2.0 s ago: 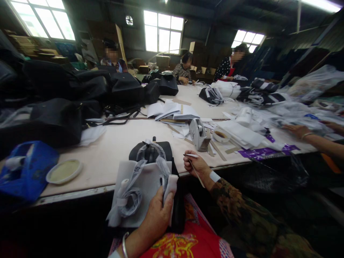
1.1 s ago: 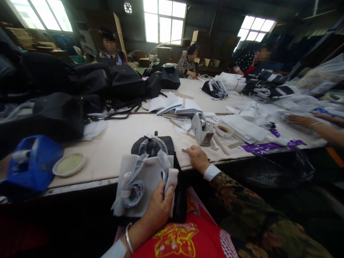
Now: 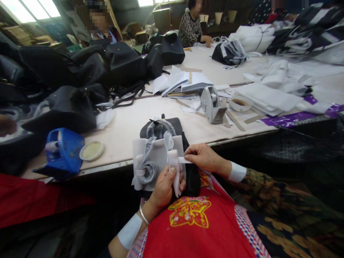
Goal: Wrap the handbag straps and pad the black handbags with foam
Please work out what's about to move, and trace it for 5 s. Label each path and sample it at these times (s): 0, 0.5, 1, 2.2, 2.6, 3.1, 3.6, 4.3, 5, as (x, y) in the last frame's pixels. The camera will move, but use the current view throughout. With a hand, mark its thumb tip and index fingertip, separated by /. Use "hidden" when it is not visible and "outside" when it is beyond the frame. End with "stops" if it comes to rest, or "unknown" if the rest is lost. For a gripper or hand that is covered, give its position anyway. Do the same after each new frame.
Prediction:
black handbag with foam-wrapped straps: (164, 156) (158, 161) (157, 161) (156, 162) (156, 162) (157, 163) (158, 162) (156, 162) (159, 159)
narrow white and brown paper strip: (184, 160) (178, 154) (178, 154) (174, 155) (174, 158) (173, 158) (175, 156) (181, 161) (187, 166)
right hand: (187, 158)/(185, 160) (174, 160)/(179, 161) (178, 164)/(180, 163) (174, 164)/(172, 168) (174, 166)/(185, 165) (173, 160)/(178, 163) (169, 164)/(177, 164) (164, 167)/(169, 169) (195, 160)/(184, 157)

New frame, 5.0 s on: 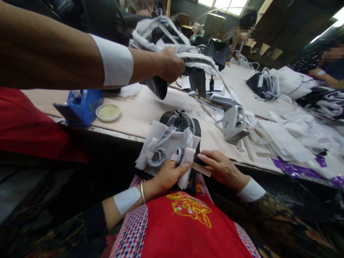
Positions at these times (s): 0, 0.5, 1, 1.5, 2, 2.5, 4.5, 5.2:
narrow white and brown paper strip: (198, 167) hidden hidden hidden hidden (182, 165) (187, 162) (187, 161)
left hand: (191, 164)/(190, 173) (191, 165)/(193, 166) (192, 165)/(193, 166) (192, 164)/(192, 168) (189, 164)/(189, 168) (189, 165)/(188, 170) (195, 166)/(191, 166) (189, 167)/(188, 168)
right hand: (206, 165)/(198, 158) (186, 166)/(189, 170) (181, 162)/(181, 166) (182, 162)/(185, 162) (179, 164)/(183, 164) (189, 172)/(183, 166) (246, 138)/(242, 139) (191, 164)/(192, 170)

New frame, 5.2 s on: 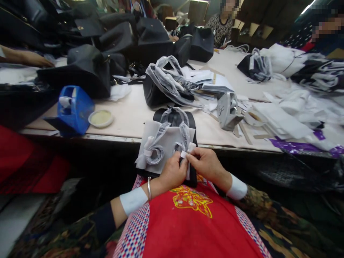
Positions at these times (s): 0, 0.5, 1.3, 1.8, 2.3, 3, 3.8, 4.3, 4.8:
narrow white and brown paper strip: (184, 154) (183, 155) (184, 155) (180, 156) (182, 156) (182, 158) (184, 158) (184, 161) (185, 161)
left hand: (186, 159)/(185, 161) (185, 160)/(184, 162) (185, 159)/(185, 161) (184, 159)/(186, 159) (185, 160)/(188, 161) (189, 163)/(188, 162) (191, 156)/(193, 161) (194, 161)/(193, 171) (193, 166)/(189, 165)
right hand: (187, 156)/(189, 162) (183, 154)/(191, 162) (187, 159)/(190, 159) (187, 158)/(190, 162) (187, 160)/(186, 160) (184, 160)/(185, 160) (185, 148)/(187, 152) (184, 144)/(185, 147) (190, 145)/(188, 147)

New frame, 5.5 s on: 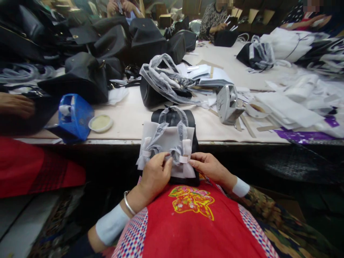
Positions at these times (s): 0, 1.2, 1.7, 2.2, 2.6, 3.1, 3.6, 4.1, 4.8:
black handbag with foam-wrapped straps: (169, 146) (173, 158) (190, 179) (181, 162) (184, 158) (188, 158) (186, 159) (183, 131) (183, 131)
narrow white and brown paper strip: (183, 159) (177, 154) hidden hidden hidden hidden hidden hidden hidden
left hand: (173, 161)/(174, 156) (157, 150)/(148, 139) (180, 160)/(176, 148) (160, 152)/(160, 156) (161, 155)/(157, 141) (175, 142)/(172, 125) (183, 139)/(183, 127) (188, 141)/(192, 129) (187, 140)/(191, 127)
right hand: (188, 161)/(183, 161) (193, 160)/(186, 147) (162, 159)/(160, 134) (188, 142)/(185, 135) (206, 148)/(204, 149) (206, 146)/(202, 145) (189, 147)/(185, 134) (193, 144)/(189, 134) (211, 127)/(206, 127)

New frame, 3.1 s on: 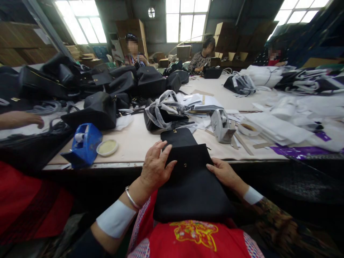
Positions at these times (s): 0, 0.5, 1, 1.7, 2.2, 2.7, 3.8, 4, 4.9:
black handbag with foam-wrapped straps: (189, 179) (188, 180) (183, 153) stops
white tissue paper sheet: hidden hidden hidden hidden (204, 96) (192, 96) (193, 93) (203, 119) (190, 154)
left hand: (176, 163)/(172, 148) (184, 160)/(183, 149) (189, 162)/(192, 150) (188, 161)/(191, 149) (187, 162)/(191, 148) (185, 165)/(190, 149) (186, 161)/(188, 146) (177, 138)/(175, 134) (172, 154)/(172, 158)
right hand: (206, 166)/(203, 165) (191, 168)/(186, 155) (194, 165)/(189, 155) (209, 148)/(204, 148) (200, 122)/(197, 121) (197, 101)/(199, 98) (199, 98)/(199, 100) (189, 138)/(187, 141) (203, 144)/(207, 124)

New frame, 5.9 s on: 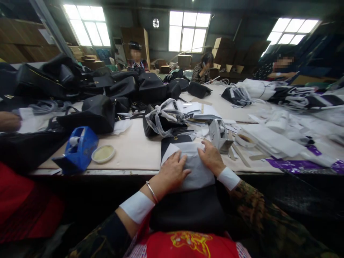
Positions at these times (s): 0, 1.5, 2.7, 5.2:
white tissue paper sheet: (189, 166) (177, 165) stops
left hand: (191, 173)/(189, 158) (189, 172)/(186, 156) (185, 169)/(186, 157) (188, 174)/(188, 158)
right hand: (200, 148)/(203, 142) (185, 166)/(185, 154) (197, 173)/(197, 157) unknown

